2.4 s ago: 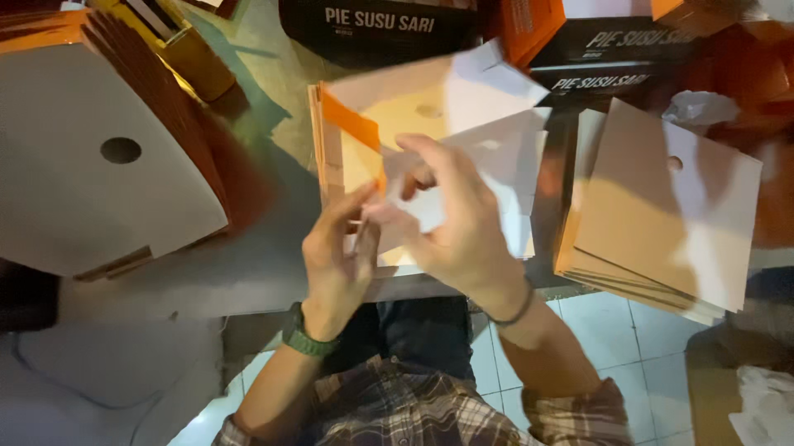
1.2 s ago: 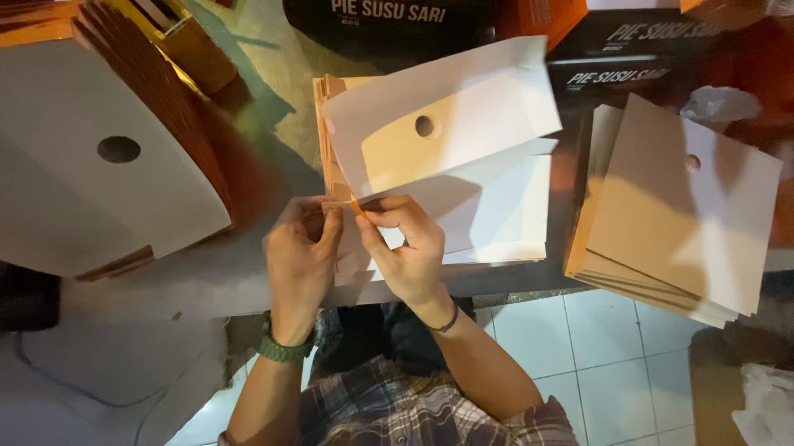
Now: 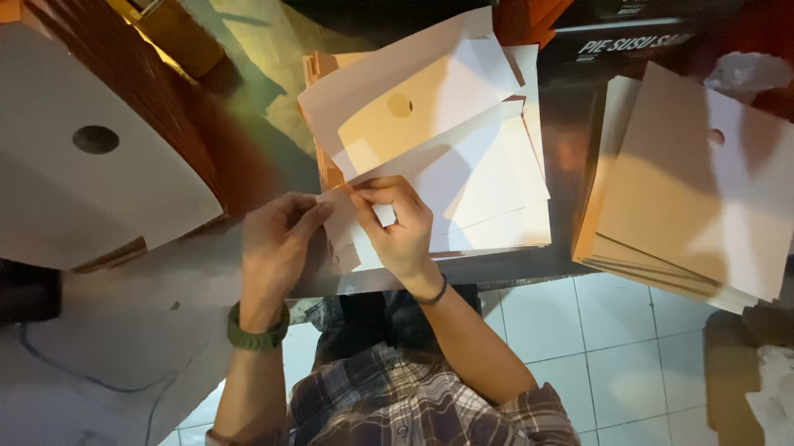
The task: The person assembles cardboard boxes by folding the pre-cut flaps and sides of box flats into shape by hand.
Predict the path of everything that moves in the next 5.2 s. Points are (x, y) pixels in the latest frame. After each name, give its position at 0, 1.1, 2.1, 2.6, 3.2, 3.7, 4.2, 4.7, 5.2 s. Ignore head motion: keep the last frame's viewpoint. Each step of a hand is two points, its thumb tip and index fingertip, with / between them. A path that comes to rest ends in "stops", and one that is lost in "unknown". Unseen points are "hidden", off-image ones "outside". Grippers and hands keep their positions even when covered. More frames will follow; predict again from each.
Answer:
orange and white cardboard box flat: (428, 146) (406, 147) (424, 156) (419, 154) (424, 160) (425, 153) (416, 155) (418, 159) (457, 156)
left hand: (326, 200)/(327, 206) (337, 216)/(332, 221) (321, 203)/(331, 226) (345, 211)/(346, 220) (321, 212)/(328, 229) (334, 219)/(342, 227) (345, 219)/(343, 218) (358, 252)/(347, 222) (364, 253)/(349, 226)
right hand: (355, 194)/(358, 194) (340, 208)/(347, 210) (332, 213)/(332, 207) (344, 182)/(350, 173) (333, 222)/(336, 215) (346, 219)/(354, 201) (356, 209)/(354, 203) (351, 241)/(350, 238) (364, 224)/(374, 245)

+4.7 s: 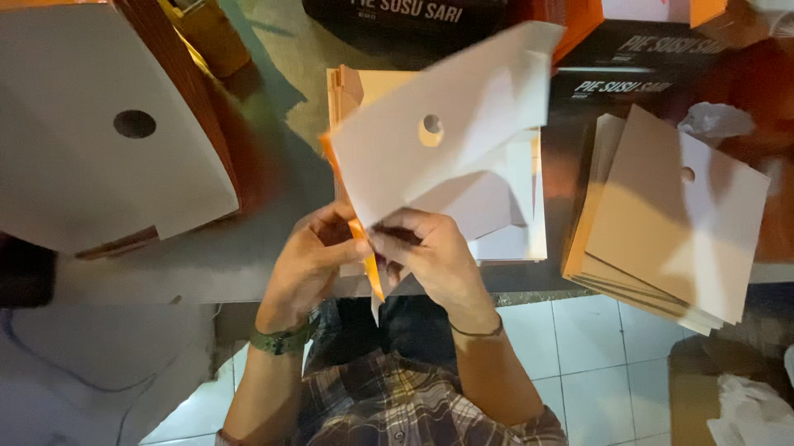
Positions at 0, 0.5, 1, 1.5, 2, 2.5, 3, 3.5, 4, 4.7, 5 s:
orange and white cardboard box flat: (440, 167) (476, 168) (456, 142) (509, 221) (496, 179) (517, 194) (486, 175) (461, 194) (426, 170) (446, 165) (440, 168)
left hand: (379, 250)/(368, 221) (383, 251)/(369, 226) (343, 232)/(339, 187) (341, 223)/(348, 224) (357, 219)/(359, 224) (382, 240)/(378, 242) (377, 263)/(359, 248) (355, 250)/(350, 209) (286, 191)/(301, 169) (556, 158)/(540, 152) (538, 185)/(562, 178)
right hand: (372, 239)/(370, 237) (385, 224)/(391, 246) (344, 262)/(360, 189) (366, 235)/(366, 231) (358, 247)/(372, 222) (371, 236)/(381, 234) (374, 266)/(376, 258) (368, 246)/(371, 239) (522, 163)/(545, 143) (539, 200)/(546, 179) (553, 193)/(548, 189)

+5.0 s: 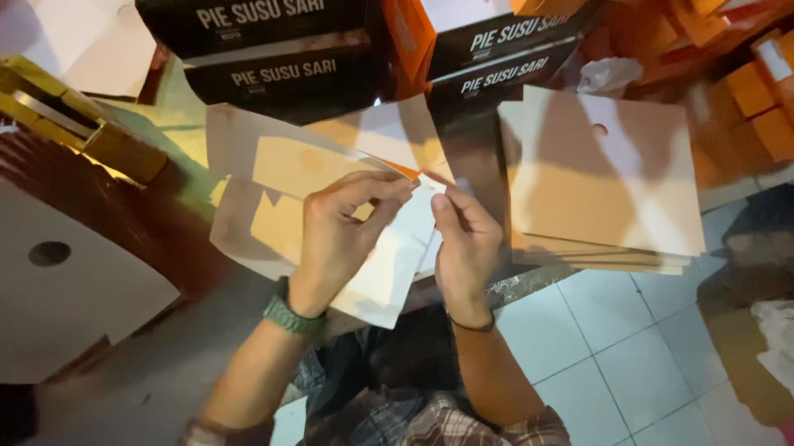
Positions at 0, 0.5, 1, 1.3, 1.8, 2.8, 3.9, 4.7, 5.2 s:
orange and white cardboard box flat: (316, 211) (306, 217) (314, 203) (326, 182) (330, 175) (328, 177) (320, 162) (285, 233) (281, 248)
left hand: (404, 198)/(415, 187) (412, 215)/(400, 200) (411, 224)/(415, 216) (409, 222)/(406, 224) (376, 196)/(385, 195) (378, 223)/(364, 222) (400, 219)/(379, 171) (363, 242)/(359, 212) (366, 251)/(368, 248)
right hand: (436, 197)/(433, 195) (423, 215)/(415, 204) (406, 231)/(437, 200) (399, 233)/(440, 207) (379, 234)/(400, 188) (391, 253)/(400, 221) (402, 239)/(406, 224) (404, 263)/(399, 249) (400, 259)/(397, 260)

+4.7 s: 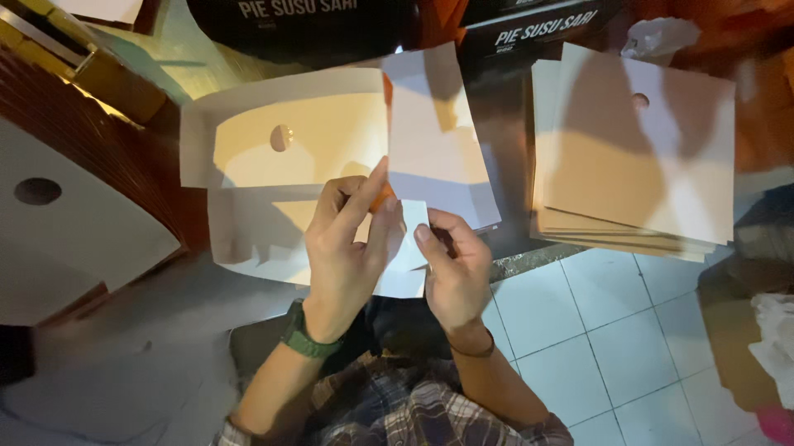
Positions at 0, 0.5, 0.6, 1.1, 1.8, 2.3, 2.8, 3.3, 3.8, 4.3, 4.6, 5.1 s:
orange and white cardboard box flat: (298, 186) (292, 202) (297, 204) (298, 210) (302, 197) (312, 163) (330, 148) (318, 143) (296, 145) (288, 141) (278, 147) (328, 128)
left hand: (383, 202)/(383, 168) (385, 213)/(387, 210) (390, 215)/(391, 215) (402, 218)/(395, 220) (399, 228)/(397, 214) (394, 225)/(408, 209) (410, 279)/(395, 225) (392, 242)/(384, 245) (398, 227)/(388, 234) (397, 238)/(396, 231) (400, 238)/(394, 221) (412, 253)/(407, 228)
right hand: (424, 229)/(418, 214) (418, 224)/(415, 225) (420, 223)/(416, 226) (420, 224)/(411, 229) (401, 225)/(402, 212) (412, 212)/(412, 204) (422, 208)/(399, 191) (412, 213)/(419, 182) (409, 216)/(407, 219) (408, 219)/(403, 221) (406, 232)/(403, 230) (411, 219)/(432, 212)

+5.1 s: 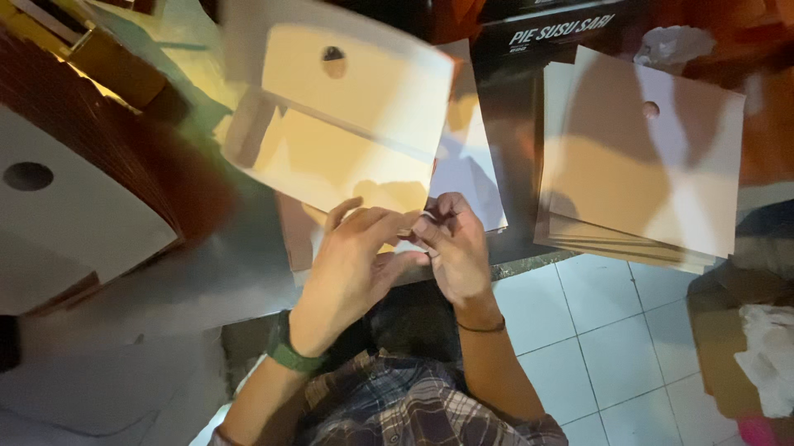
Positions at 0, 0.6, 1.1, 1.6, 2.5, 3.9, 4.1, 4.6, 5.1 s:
orange and white cardboard box flat: (337, 121) (286, 176) (262, 222) outside outside (39, 187) stops
left hand: (419, 254)/(416, 229) (293, 279)/(286, 227) (192, 404)/(212, 351) outside outside outside (82, 330)/(48, 340) (409, 309)/(410, 302) (405, 299)/(408, 292)
right hand: (418, 219)/(439, 213) (346, 290)/(352, 277) (220, 318)/(247, 290) outside (66, 277)/(46, 289) (211, 295)/(184, 274) (359, 268)/(344, 232) (393, 253)/(369, 215) (391, 252)/(372, 220)

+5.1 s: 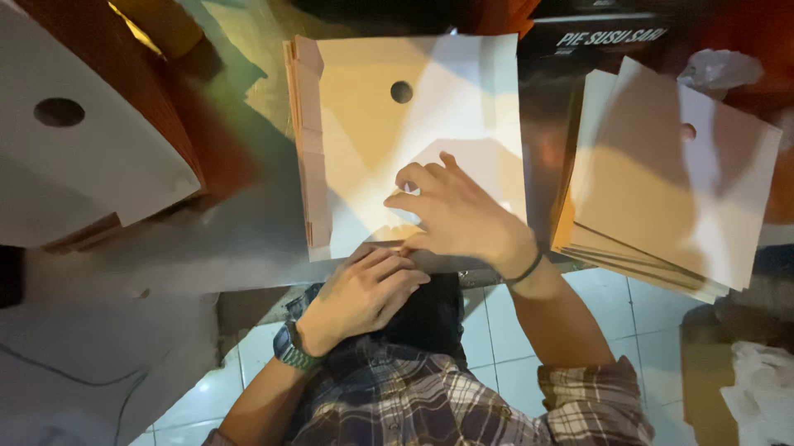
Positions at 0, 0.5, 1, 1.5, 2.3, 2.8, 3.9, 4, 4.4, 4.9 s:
orange and white cardboard box flat: (409, 142) (409, 142) (409, 142) (407, 142) (395, 194) (424, 243) (426, 268) (425, 267) (427, 262) (409, 255)
left hand: (417, 287)/(419, 280) (330, 244)/(300, 205) (328, 234)/(294, 198) (354, 273)/(349, 263) (287, 179)/(266, 155) (278, 222)/(299, 227) (332, 260)/(334, 255) (336, 259)/(337, 256) (356, 272)/(353, 225) (295, 233)/(332, 205)
right hand: (405, 239)/(391, 204) (406, 239)/(396, 209) (336, 262)/(328, 217) (330, 226)/(331, 191) (337, 266)/(334, 238) (325, 225)/(324, 214) (357, 261)/(358, 248) (351, 258)/(353, 245) (348, 256)/(342, 248) (319, 280)/(311, 230)

